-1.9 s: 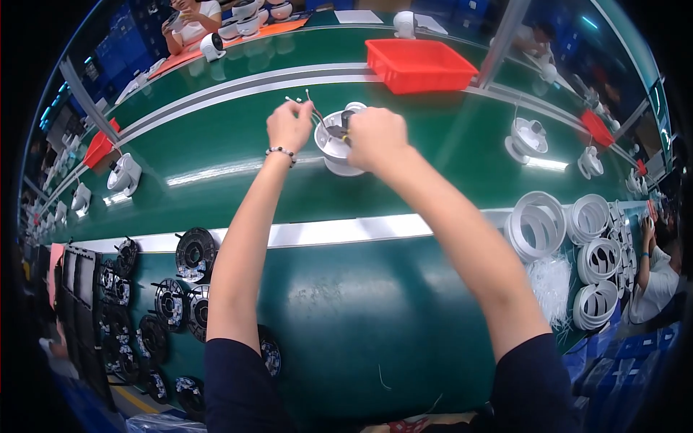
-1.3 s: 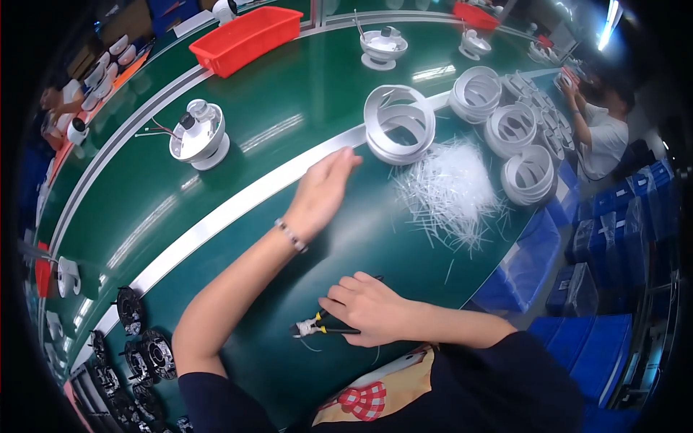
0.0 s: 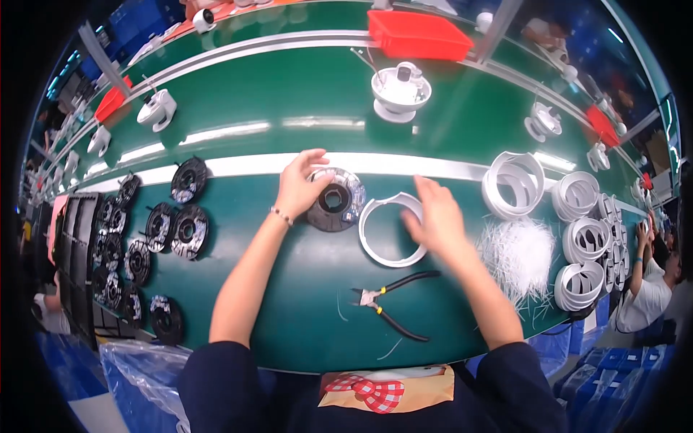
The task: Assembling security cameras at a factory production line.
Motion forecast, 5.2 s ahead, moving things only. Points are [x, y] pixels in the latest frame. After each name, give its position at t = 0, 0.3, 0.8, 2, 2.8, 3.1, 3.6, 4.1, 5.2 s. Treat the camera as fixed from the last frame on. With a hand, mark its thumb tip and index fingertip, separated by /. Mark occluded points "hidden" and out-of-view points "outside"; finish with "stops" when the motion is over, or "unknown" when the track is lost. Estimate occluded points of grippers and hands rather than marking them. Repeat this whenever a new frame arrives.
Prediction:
black disc with circuit board: [335, 199] [338, 194] [346, 189] [332, 185] [320, 179] [320, 188] [320, 165] [317, 177] [416, 158]
white plastic ring: [393, 229] [393, 229] [361, 188] [341, 181] [326, 173] [319, 188] [319, 162] [317, 176] [413, 162]
left hand: [330, 177]/[326, 158] [329, 174]/[323, 159] [331, 172]/[327, 161] [308, 163]/[342, 162] [293, 164]/[331, 159] [293, 168]/[329, 160] [283, 140]/[333, 137] [287, 148]/[330, 150] [386, 135]/[393, 135]
right hand: [402, 224]/[420, 192] [382, 273]/[406, 192] [349, 224]/[398, 157] [337, 226]/[358, 146] [327, 216]/[346, 137] [326, 230]/[334, 151] [319, 211]/[349, 122] [331, 227]/[330, 130] [428, 150]/[431, 131]

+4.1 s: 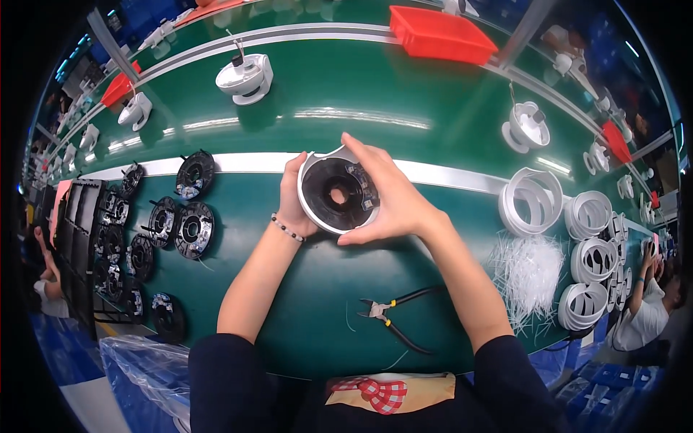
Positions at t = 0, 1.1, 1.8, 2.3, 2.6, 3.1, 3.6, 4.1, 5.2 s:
black disc with circuit board: [338, 194] [395, 172] [414, 204] [410, 135] [536, 161] stops
white plastic ring: [338, 192] [397, 175] [401, 208] [411, 133] [535, 160] stops
black disc with circuit board: [195, 174] [195, 174] [195, 174] [195, 174] [195, 174] [224, 157] [347, 163] [397, 172] [388, 198]
white plastic ring: [532, 197] [532, 197] [532, 197] [530, 200] [556, 182] [398, 220] [410, 221] [385, 169] [380, 192]
left hand: [302, 151]/[349, 156] [410, 144]/[417, 143] [444, 210]/[443, 178] [395, 109]/[383, 114] [247, 131]/[237, 125] [230, 147]/[220, 137] [336, 170]/[320, 155] [329, 172]/[374, 156] [337, 170]/[374, 164]
right hand: [347, 241]/[352, 136] [453, 163]/[457, 141] [488, 191]/[469, 190] [555, 200]/[562, 196] [579, 180]/[581, 184] [414, 215]/[442, 171] [397, 256]/[418, 180] [368, 212]/[421, 129] [343, 227]/[410, 160]

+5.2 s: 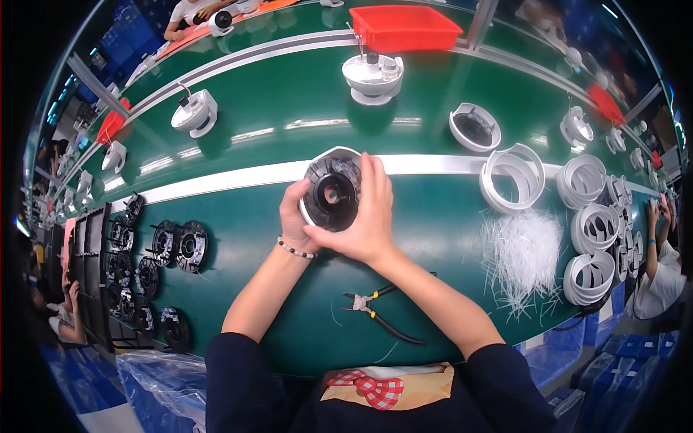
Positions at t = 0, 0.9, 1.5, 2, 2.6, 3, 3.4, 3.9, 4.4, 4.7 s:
black and yellow cutting pliers: [374, 304] [374, 304] [374, 304] [374, 304] [379, 297] [479, 237] [520, 106] [509, 108] [523, 134] [522, 148]
black disc with circuit board: [332, 193] [336, 175] [337, 175] [337, 174] [398, 98] stops
white plastic ring: [334, 188] [338, 168] [336, 170] [337, 173] [399, 97] stops
white camera body with wires: [372, 77] [372, 77] [372, 77] [372, 77] [372, 77] [470, 78] [495, 125] [493, 135] [464, 71] [445, 82]
left hand: [299, 174]/[337, 163] [275, 154]/[336, 143] [265, 167]/[334, 142] [293, 164]/[326, 136] [327, 72]/[319, 64] [450, 87]/[442, 77] [440, 131]/[437, 103] [441, 136]/[437, 105] [448, 87]/[434, 67] [455, 97]/[441, 89]
right hand: [313, 227]/[368, 153] [326, 215]/[373, 118] [322, 218]/[366, 123] [307, 207]/[365, 139] [407, 330]/[413, 275] [498, 273]/[517, 226] [557, 145]/[554, 96] [553, 137]/[540, 96] [555, 186]/[569, 129] [536, 200]/[556, 147]

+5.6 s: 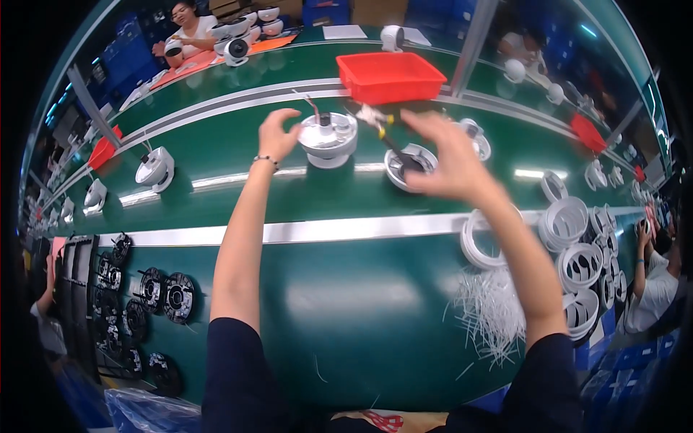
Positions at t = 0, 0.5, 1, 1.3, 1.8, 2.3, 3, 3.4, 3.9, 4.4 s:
black and yellow cutting pliers: [386, 127] [363, 104] [367, 110] [373, 110] [445, 61] [439, 199] [326, 172] [342, 191] [399, 277] hidden
white camera body with wires: [155, 169] [155, 169] [155, 169] [155, 169] [155, 169] [188, 161] [271, 209] [307, 227] [279, 162] [323, 164]
left hand: [300, 126]/[298, 115] [327, 123]/[327, 121] [343, 106]/[341, 106] [354, 108]/[351, 107] [375, 151]/[377, 150] [188, 152]/[174, 172] [249, 207]/[252, 186] [282, 224]/[279, 195] [263, 166]/[271, 157] [173, 432]/[221, 420]
right hand: [415, 170]/[407, 122] [396, 110]/[379, 96] [392, 118]/[379, 107] [396, 119]/[383, 108] [453, 75]/[451, 55] [471, 208]/[457, 172] [377, 184]/[347, 149] [391, 195]/[364, 166] [427, 289]/[413, 253] [372, 326]/[364, 302]

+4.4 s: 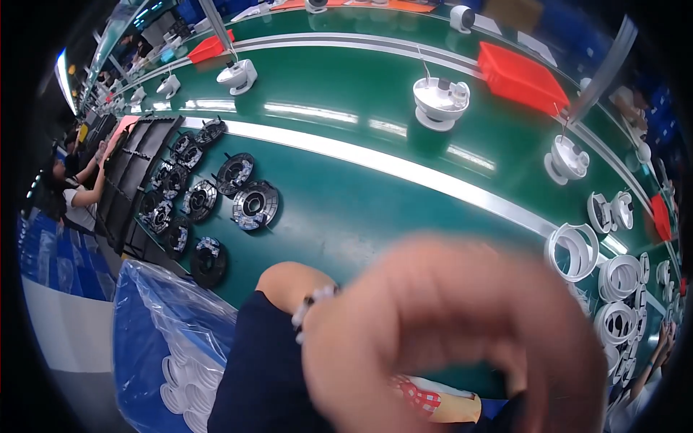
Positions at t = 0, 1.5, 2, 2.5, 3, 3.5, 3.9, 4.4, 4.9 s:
black disc with circuit board: [254, 206] [254, 206] [266, 206] [414, 139] [425, 162] [420, 174] [420, 181] [421, 186] [440, 148]
white plastic ring: [572, 251] [576, 220] [461, 240] [475, 186] [439, 167] [425, 171] [420, 178] [420, 183] [442, 148]
left hand: [330, 315]/[437, 292] [310, 199]/[325, 172] [263, 206]/[259, 185] [401, 138]/[396, 118] [416, 166]/[415, 144] [391, 145]/[427, 150] [401, 152]/[433, 157] [407, 150]/[437, 162] [422, 129]/[434, 131]
right hand: [443, 290]/[448, 263] [597, 223]/[598, 224] [459, 253]/[478, 212] [459, 198]/[495, 166] [411, 192]/[479, 146] [399, 204]/[471, 139] [404, 212]/[457, 149] [407, 214]/[454, 150] [491, 227]/[519, 198]

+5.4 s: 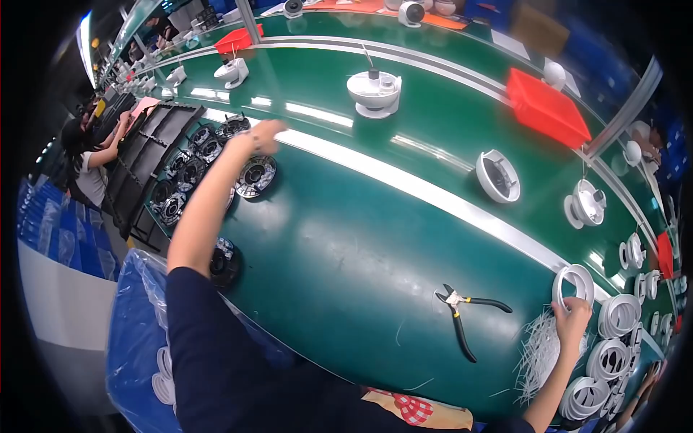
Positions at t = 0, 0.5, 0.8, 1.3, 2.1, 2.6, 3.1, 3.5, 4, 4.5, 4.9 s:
black and yellow cutting pliers: [461, 305] [461, 305] [461, 305] [461, 305] [461, 305] [461, 305] [461, 305] [461, 305] [461, 305] [461, 305] [475, 304]
black disc with circuit board: [256, 175] [288, 153] [437, 151] [478, 198] [478, 233] [481, 232] [482, 229] [485, 231] [483, 221] [440, 151] [440, 144]
white plastic ring: [573, 289] [575, 292] [527, 254] [501, 251] [493, 213] [490, 224] [488, 228] [487, 228] [484, 220] [442, 151] [440, 142]
left hand: [272, 151]/[284, 133] [285, 141]/[281, 133] [411, 132]/[409, 127] [454, 176]/[454, 171] [451, 184]/[488, 203] [455, 197]/[484, 203] [445, 185]/[482, 202] [438, 178]/[488, 203] [450, 182]/[481, 194] [414, 132]/[427, 134] [489, 139]/[475, 107]
right hand: [560, 302]/[567, 303] [572, 306]/[577, 307] [506, 286]/[515, 284] [483, 272]/[530, 220] [455, 232]/[525, 201] [456, 268]/[516, 194] [459, 260]/[517, 204] [454, 258]/[516, 206] [445, 252]/[512, 201] [465, 303]/[496, 239] [482, 336]/[495, 299]

